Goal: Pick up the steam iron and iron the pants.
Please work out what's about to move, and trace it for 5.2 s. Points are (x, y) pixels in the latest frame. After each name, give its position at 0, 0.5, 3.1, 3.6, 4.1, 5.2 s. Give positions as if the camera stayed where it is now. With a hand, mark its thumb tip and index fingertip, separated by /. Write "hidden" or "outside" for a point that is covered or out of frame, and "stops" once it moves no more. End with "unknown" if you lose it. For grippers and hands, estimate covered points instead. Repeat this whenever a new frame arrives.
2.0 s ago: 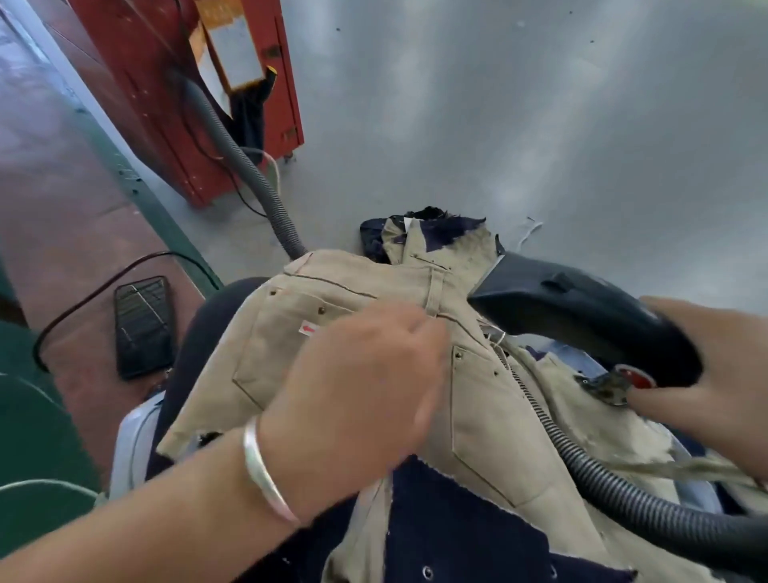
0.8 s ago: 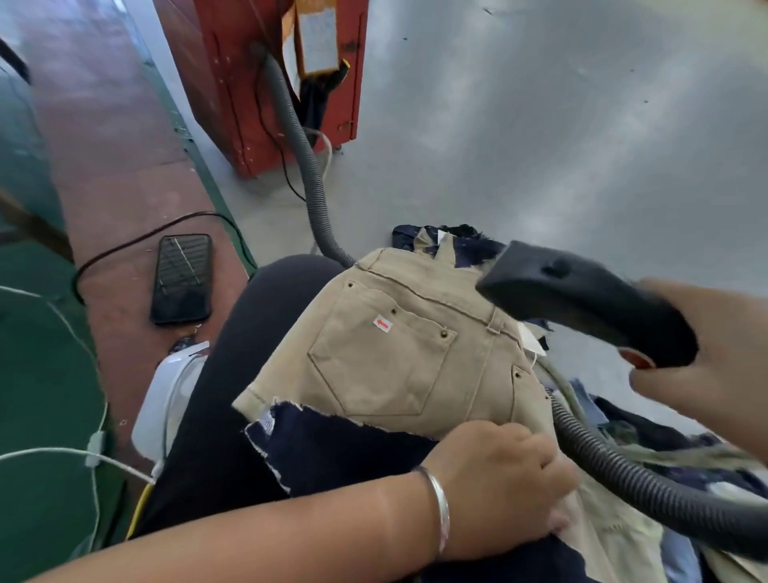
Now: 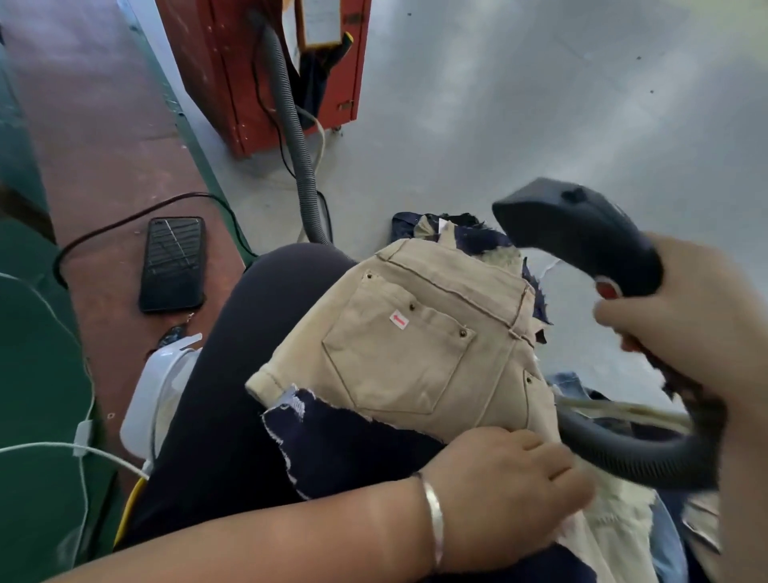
black handheld iron with hose: (586, 231) (600, 348) hidden (567, 228) (585, 336) (540, 261)
khaki shorts with navy cuffs: (426, 385) (441, 386) hidden (466, 400) (462, 405) (464, 397)
left hand: (556, 494)/(552, 492) (539, 487)/(503, 424) unknown
right hand: (595, 315)/(593, 276) (617, 426)/(603, 380) unknown

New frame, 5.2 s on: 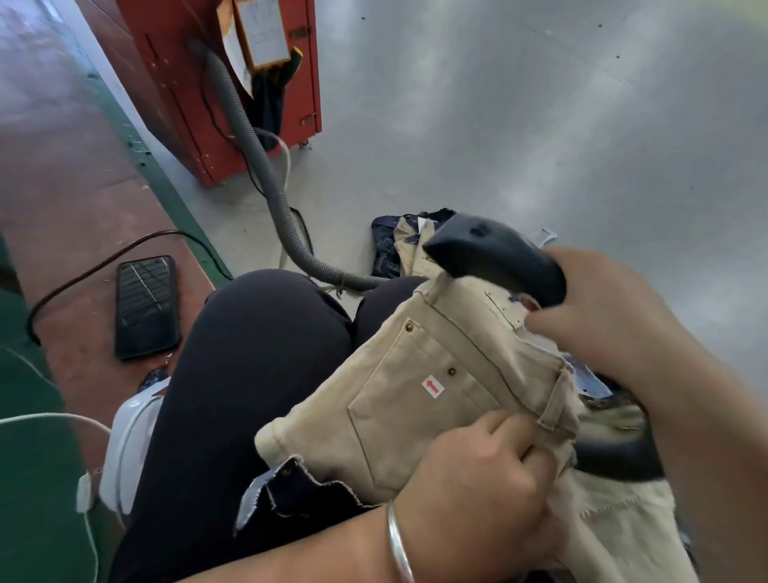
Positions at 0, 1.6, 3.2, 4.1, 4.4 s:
black handheld iron with hose: (498, 256) (575, 375) (509, 246) (554, 369) (571, 416)
khaki shorts with navy cuffs: (438, 409) (462, 388) (454, 385) (465, 389) (460, 400)
left hand: (540, 511)/(530, 485) (514, 455)/(508, 452) (483, 464)/(489, 462) (470, 462)/(474, 471) (453, 472)/(467, 496)
right hand: (525, 310)/(523, 290) (629, 442)/(595, 388) (539, 317)/(537, 288) unknown

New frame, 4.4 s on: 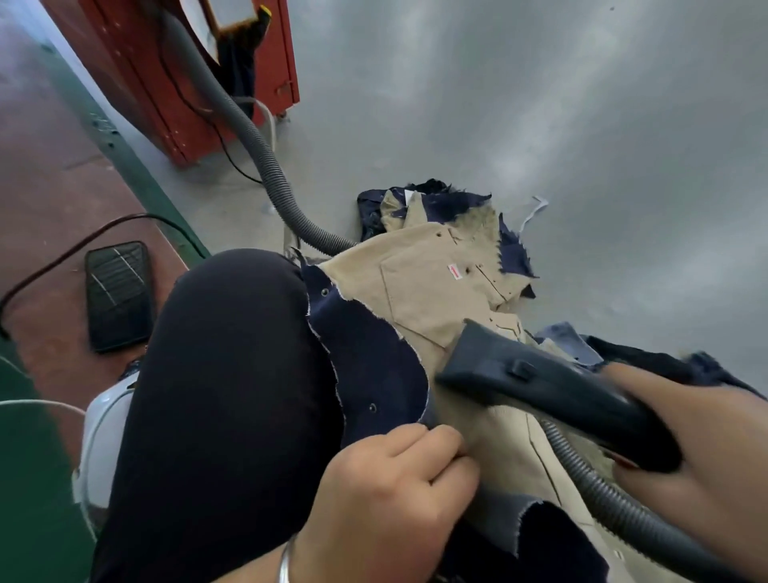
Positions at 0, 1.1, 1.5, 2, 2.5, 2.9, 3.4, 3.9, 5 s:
black handheld iron with hose: (558, 391) (557, 351) (622, 226) (618, 237) (614, 244) (508, 236) (346, 210) (527, 211) (601, 251)
khaki shorts with navy cuffs: (444, 379) (452, 366) (459, 355) (441, 387) (426, 383) (399, 375) (405, 377) (437, 390) (429, 386)
left hand: (438, 453)/(453, 477) (472, 489)/(479, 476) (494, 537)/(487, 479) (294, 402)/(310, 405) (474, 347)/(407, 262) (457, 383)/(402, 334) (463, 385)/(402, 331) (543, 472)/(487, 337) (475, 468)/(438, 363)
right hand: (614, 466)/(598, 413) (587, 433)/(580, 386) (630, 315)/(632, 264) unknown

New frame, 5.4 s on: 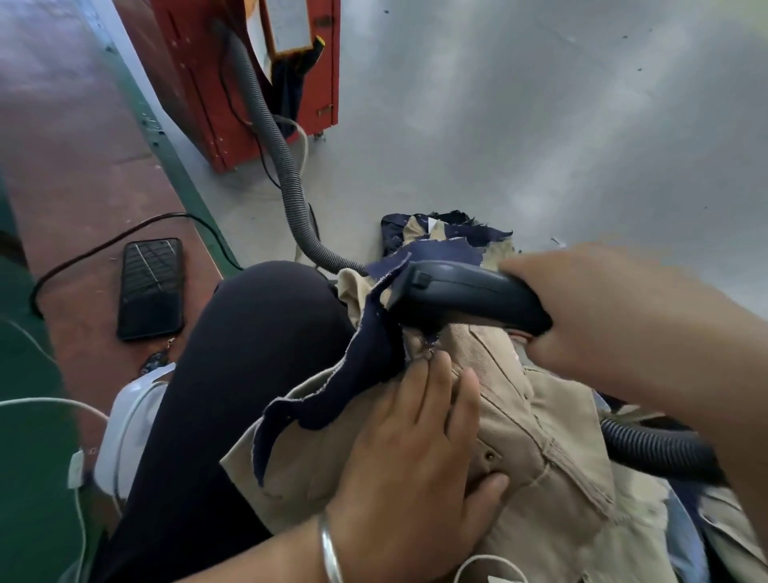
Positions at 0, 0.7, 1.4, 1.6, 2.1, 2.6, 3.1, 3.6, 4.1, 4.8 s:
black handheld iron with hose: (468, 295) (547, 278) (404, 176) (463, 207) (611, 286) (610, 331) (505, 267) (560, 319) (604, 243) (679, 387)
khaki shorts with navy cuffs: (438, 409) (446, 407) (442, 417) (448, 415) (437, 412) (467, 412) (463, 419) (454, 417) (454, 414) (435, 353)
left hand: (492, 482)/(447, 388) (477, 470)/(426, 373) (488, 490)/(454, 405) (491, 485)/(453, 402) (430, 300)/(435, 214) (454, 355)/(446, 348) (450, 366)/(441, 359) (435, 379)/(439, 369) (439, 412)/(425, 369) (517, 481)/(510, 448)
right hand: (521, 319)/(514, 299) (589, 350)/(575, 317) (454, 256)/(456, 224) unknown

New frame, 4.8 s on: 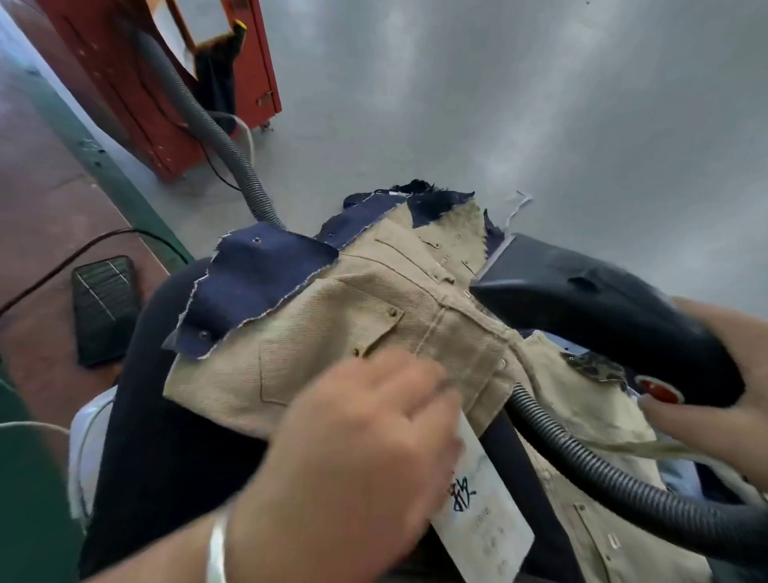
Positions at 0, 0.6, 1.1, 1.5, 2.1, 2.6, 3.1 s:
black handheld iron with hose: (606, 310) (401, 207) (552, 289) (396, 235) hidden hidden (337, 249)
khaki shorts with navy cuffs: (360, 319) (343, 336) (350, 334) (337, 328) hidden hidden (372, 314)
left hand: (449, 426)/(445, 397) (484, 515)/(470, 459) (486, 497)/(468, 426) (477, 453)/(460, 419) unknown
right hand: (659, 413)/(640, 331) (436, 259)/(429, 236) (615, 349)/(573, 294) (457, 275)/(441, 260) unknown

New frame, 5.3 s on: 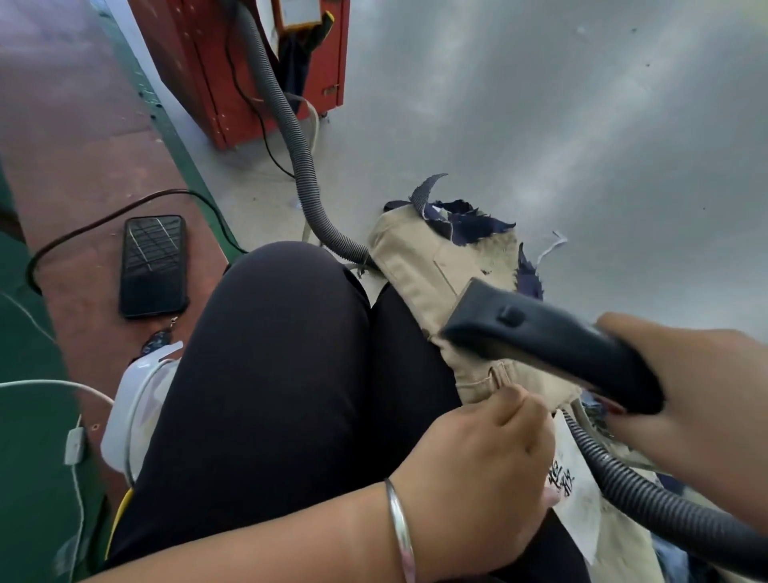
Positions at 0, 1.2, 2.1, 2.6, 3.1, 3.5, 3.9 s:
black handheld iron with hose: (552, 340) (663, 374) (665, 397) (592, 286) (600, 386) (575, 271) (678, 318)
khaki shorts with navy cuffs: (456, 301) (473, 304) (471, 326) (466, 324) (458, 329) (456, 329) (404, 320)
left hand: (554, 515)/(538, 437) (488, 430)/(471, 390) (491, 451)/(450, 432) (479, 428)/(433, 437) (432, 429)/(367, 438) (433, 399)/(355, 403) (279, 269)/(201, 310)
right hand: (601, 398)/(581, 346) (694, 476)/(668, 408) (688, 480)/(685, 443) (594, 342)/(602, 325) (631, 459)/(621, 395) (586, 332)/(594, 314) (700, 423)/(713, 369)

